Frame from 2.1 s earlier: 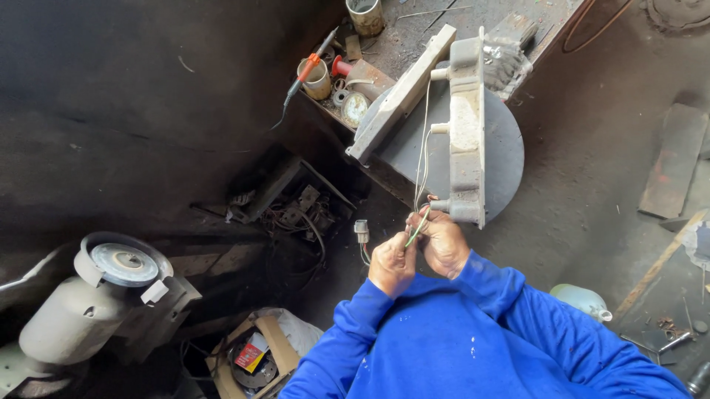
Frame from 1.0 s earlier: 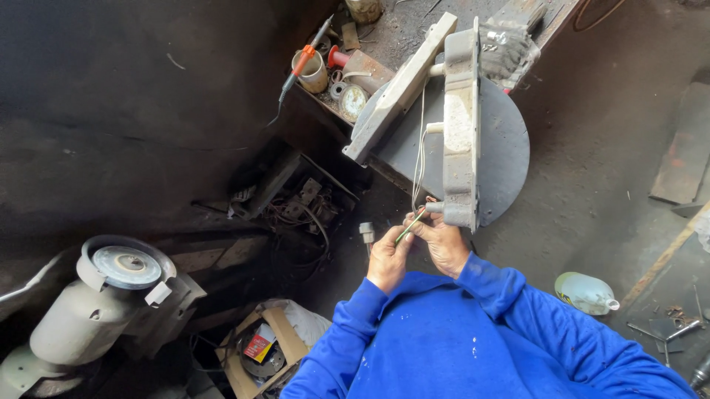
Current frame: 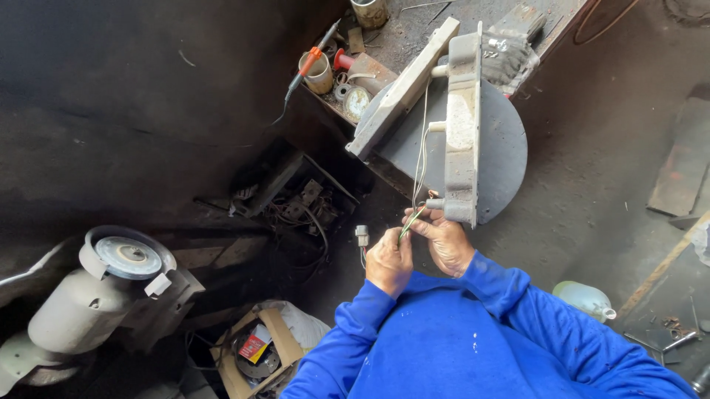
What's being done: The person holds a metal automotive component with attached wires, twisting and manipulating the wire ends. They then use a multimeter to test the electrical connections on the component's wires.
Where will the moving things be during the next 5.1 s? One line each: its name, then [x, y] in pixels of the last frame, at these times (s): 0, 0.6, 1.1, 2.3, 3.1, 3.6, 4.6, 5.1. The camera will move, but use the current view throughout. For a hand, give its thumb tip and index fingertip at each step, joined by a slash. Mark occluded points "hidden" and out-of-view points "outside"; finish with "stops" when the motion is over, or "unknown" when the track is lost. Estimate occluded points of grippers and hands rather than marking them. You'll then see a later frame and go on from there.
left hand: [407, 235]/[405, 234] [412, 237]/[413, 241] [419, 268]/[406, 234] [358, 260]/[366, 258] [338, 268]/[359, 258] [345, 279]/[362, 261] [354, 274]/[357, 269] [342, 279]/[358, 259]
right hand: [406, 222]/[409, 214] [412, 218]/[409, 209] [412, 225]/[414, 209] [410, 228]/[400, 235] [411, 237]/[405, 235] [411, 233]/[396, 241] [408, 230]/[393, 241] [404, 231]/[392, 239]

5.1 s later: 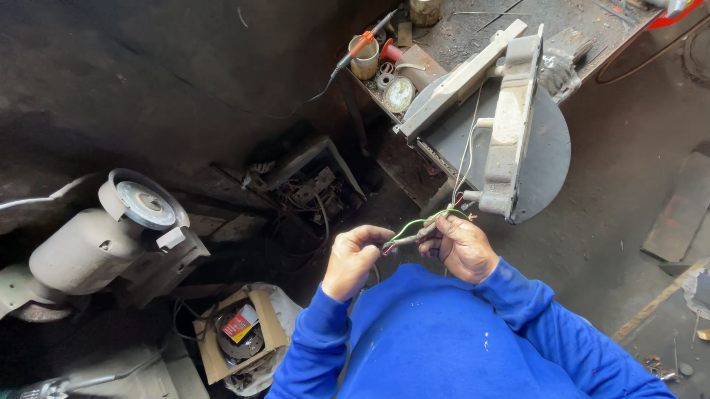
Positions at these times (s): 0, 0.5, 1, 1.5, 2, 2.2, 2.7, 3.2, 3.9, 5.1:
grey metal lamp housing with wires: [513, 124] [511, 124] [508, 124] [511, 127] [523, 119] [525, 115] [521, 111] [498, 123] [514, 123] [507, 126]
left hand: [377, 253]/[396, 235] [388, 249]/[391, 237] [401, 242]/[395, 236] [397, 226]/[392, 214] [438, 188]/[432, 177] [445, 184]/[440, 175] [419, 202]/[413, 193] [392, 253]/[391, 240] [410, 253]/[385, 235] [427, 284]/[414, 280]
right hand: [439, 218]/[425, 224] [421, 246]/[420, 252] [428, 265]/[434, 270] [430, 252]/[437, 262] [465, 226]/[475, 224] [482, 204]/[499, 212] [482, 202]/[463, 182] [515, 191]/[509, 186] [532, 187]/[524, 179] [419, 325]/[411, 294]

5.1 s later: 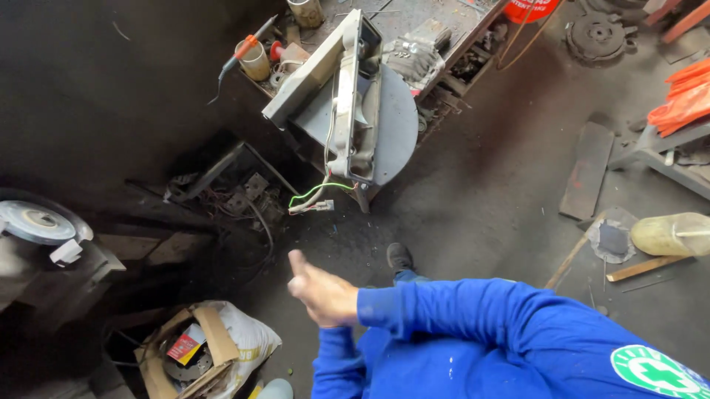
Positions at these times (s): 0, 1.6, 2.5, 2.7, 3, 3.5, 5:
small light bulb: [404, 48] [421, 23] [415, 77] [387, 132] [370, 142] hidden hidden
left hand: [336, 264]/[324, 262] [409, 306]/[399, 319] [349, 184]/[320, 183] [348, 172]/[327, 164] [341, 173]/[334, 164] [343, 172]/[337, 163] [363, 175]/[346, 169]
right hand: [297, 290]/[301, 268] [414, 46]/[413, 39] [413, 111]/[403, 98] [388, 159]/[376, 143] [365, 165]/[358, 148] [359, 172]/[361, 161] [368, 175]/[365, 156]

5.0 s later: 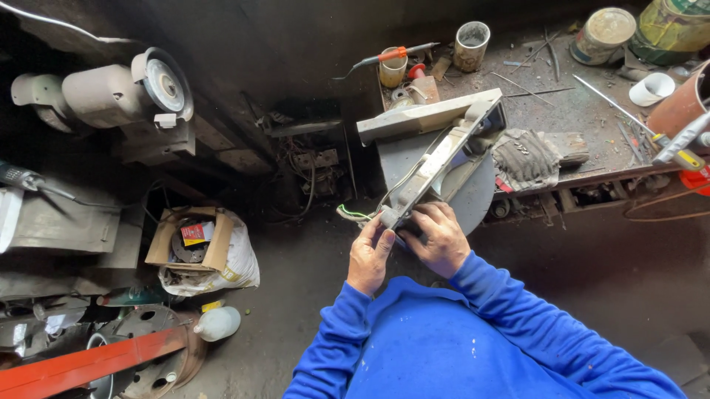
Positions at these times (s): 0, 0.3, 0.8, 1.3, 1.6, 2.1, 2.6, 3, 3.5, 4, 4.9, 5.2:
grey metal lamp housing with wires: [442, 162] [441, 163] [438, 164] [447, 165] [462, 174] [482, 186] [495, 193] [500, 192] [507, 197] stops
left hand: [393, 230]/[386, 212] [393, 229]/[387, 213] [374, 222]/[373, 212] [382, 216]/[382, 202] [383, 214]/[383, 205] [390, 224]/[391, 202] [381, 226]/[392, 213] [381, 224]/[391, 209] [386, 218]/[390, 215] [391, 221]/[392, 219] stops
right hand: [399, 231]/[408, 215] [397, 229]/[406, 214] [397, 230]/[408, 215] [396, 230]/[409, 216] [408, 234]/[420, 223] [399, 233]/[409, 218] [412, 239]/[425, 221] [418, 246]/[432, 228] [436, 252]/[446, 237] [433, 251]/[444, 238] [432, 247]/[441, 236] [425, 243]/[434, 233]

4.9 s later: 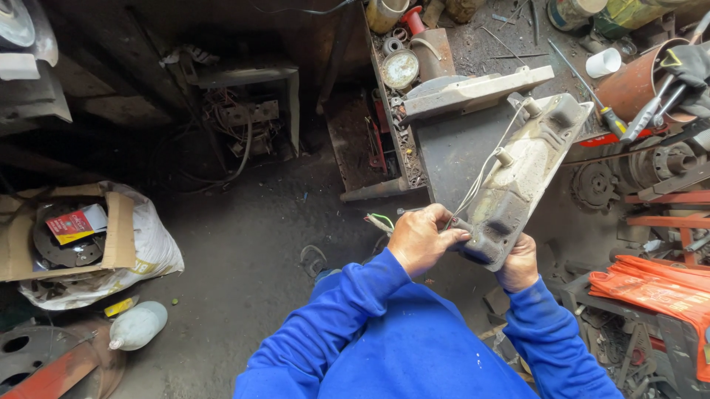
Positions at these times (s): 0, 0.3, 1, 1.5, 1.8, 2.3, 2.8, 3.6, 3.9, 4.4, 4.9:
grey metal lamp housing with wires: [522, 177] [523, 176] [521, 177] [518, 173] [522, 172] [523, 174] [525, 176] [505, 170] [493, 168] [459, 152] [406, 131]
left hand: [464, 233]/[454, 224] [462, 233]/[448, 221] [466, 234]/[449, 223] [461, 232]/[445, 220] [458, 230]/[443, 221] [458, 231]/[443, 221] [457, 230]/[444, 220] [449, 223]/[438, 209] [448, 219]/[440, 209] [453, 222]/[443, 219] [416, 232]/[413, 228]
right hand: [477, 243]/[486, 231] [474, 242]/[483, 231] [474, 242]/[484, 229] [470, 243]/[480, 233] [473, 240]/[481, 231] [472, 242]/[486, 226] [473, 244]/[485, 232] [463, 240]/[473, 227] [462, 239]/[469, 225] [470, 241]/[478, 226] [496, 245]/[498, 232]

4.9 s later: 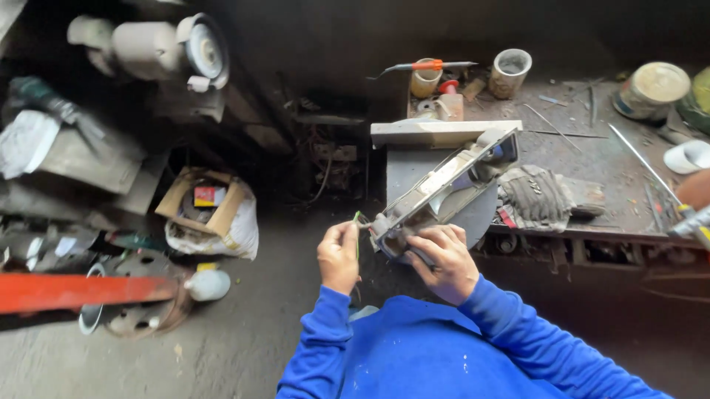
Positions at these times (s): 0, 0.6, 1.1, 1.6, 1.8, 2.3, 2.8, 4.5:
grey metal lamp housing with wires: [446, 190] [452, 165] [452, 165] hidden hidden hidden hidden hidden
left hand: [352, 226]/[354, 225] [336, 325]/[332, 302] outside outside outside outside outside outside
right hand: [409, 255]/[409, 240] outside/[313, 395] [319, 386]/[268, 354] [234, 375]/[235, 374] outside [153, 367]/[161, 364] [142, 379]/[151, 376] outside

